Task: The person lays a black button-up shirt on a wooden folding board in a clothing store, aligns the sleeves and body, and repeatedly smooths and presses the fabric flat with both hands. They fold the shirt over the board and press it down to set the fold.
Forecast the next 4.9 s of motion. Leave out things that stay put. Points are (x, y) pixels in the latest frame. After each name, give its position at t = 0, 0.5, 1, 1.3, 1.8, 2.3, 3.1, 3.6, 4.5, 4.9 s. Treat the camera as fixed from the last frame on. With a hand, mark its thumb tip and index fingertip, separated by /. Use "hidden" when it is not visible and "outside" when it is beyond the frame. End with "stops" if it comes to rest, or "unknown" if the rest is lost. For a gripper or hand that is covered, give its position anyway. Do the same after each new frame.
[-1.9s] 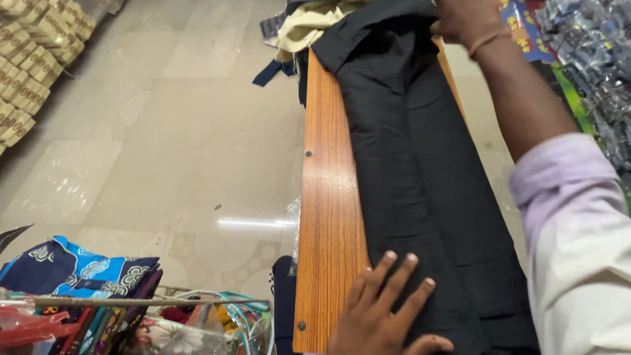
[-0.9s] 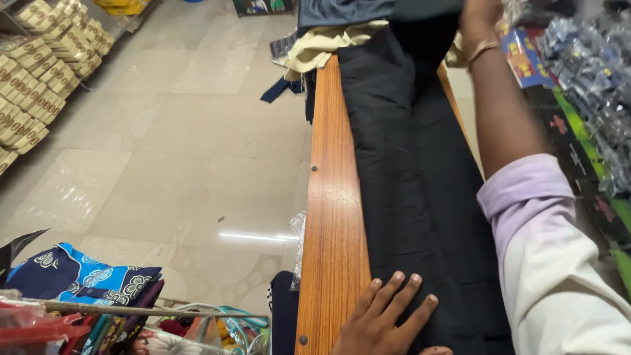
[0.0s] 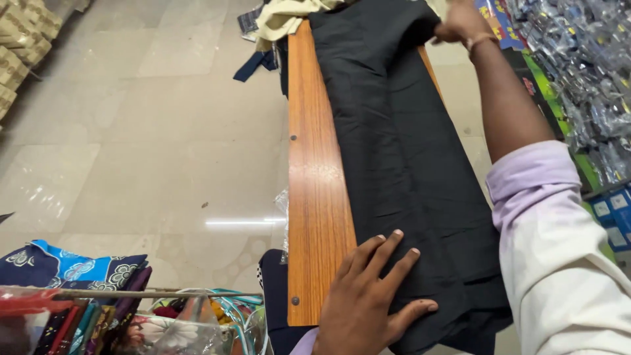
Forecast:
left hand: (436, 309)/(413, 251) (438, 313)/(416, 258) (436, 304)/(414, 251) (438, 311)/(419, 250) (443, 310)/(416, 236) (441, 330)/(416, 245) (387, 165)/(386, 123) (410, 283)/(433, 234) (387, 134)/(363, 93) (398, 214)/(401, 155)
right hand: (439, 28)/(449, 13) (429, 27)/(425, 37) (482, 1)/(488, 5) (361, 41)/(373, 18) (324, 108)/(325, 69) (331, 72)/(329, 45) (337, 63)/(330, 49) stops

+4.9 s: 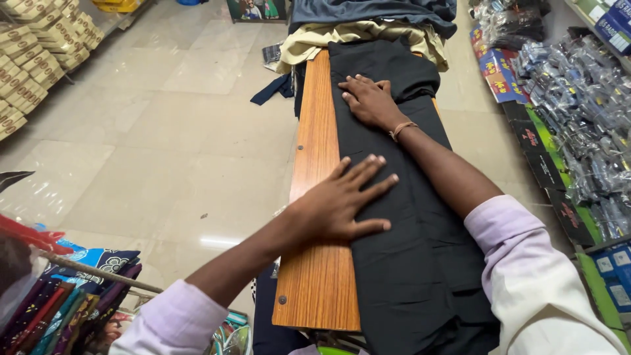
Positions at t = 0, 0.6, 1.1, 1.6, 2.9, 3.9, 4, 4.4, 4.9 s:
left hand: (386, 226)/(394, 175) outside (403, 209)/(404, 168) (406, 339)/(439, 288) (390, 244)/(382, 179) (402, 200)/(395, 146) (403, 208)/(400, 153) (406, 301)/(428, 235) outside/(445, 325)

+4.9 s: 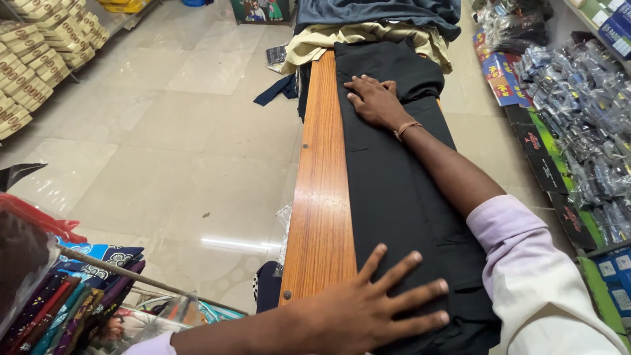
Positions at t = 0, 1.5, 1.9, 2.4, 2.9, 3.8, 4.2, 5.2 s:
left hand: outside/(443, 323) (401, 347)/(446, 326) (426, 271)/(444, 242) (413, 277)/(434, 217) (401, 341)/(450, 313) (385, 146)/(370, 120) (391, 151)/(368, 118) (393, 154)/(369, 122)
right hand: (351, 96)/(348, 84) (352, 97)/(349, 84) (352, 98)/(348, 85) (351, 97)/(348, 85) (351, 96)/(348, 84) (355, 97)/(352, 84) (351, 95)/(356, 81) (342, 108)/(355, 79)

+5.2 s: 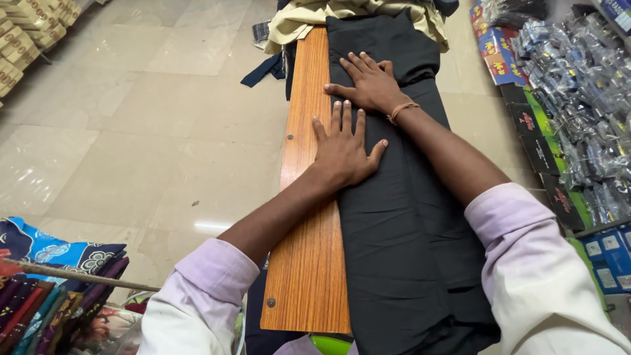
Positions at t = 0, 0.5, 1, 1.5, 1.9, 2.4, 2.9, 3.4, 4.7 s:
right hand: (330, 91)/(344, 59) (328, 86)/(343, 53) (328, 85)/(344, 52) (328, 85)/(343, 52) (327, 77)/(340, 47) (327, 69)/(338, 41) (325, 61)/(337, 37) (327, 57)/(340, 34) (327, 53)/(341, 30)

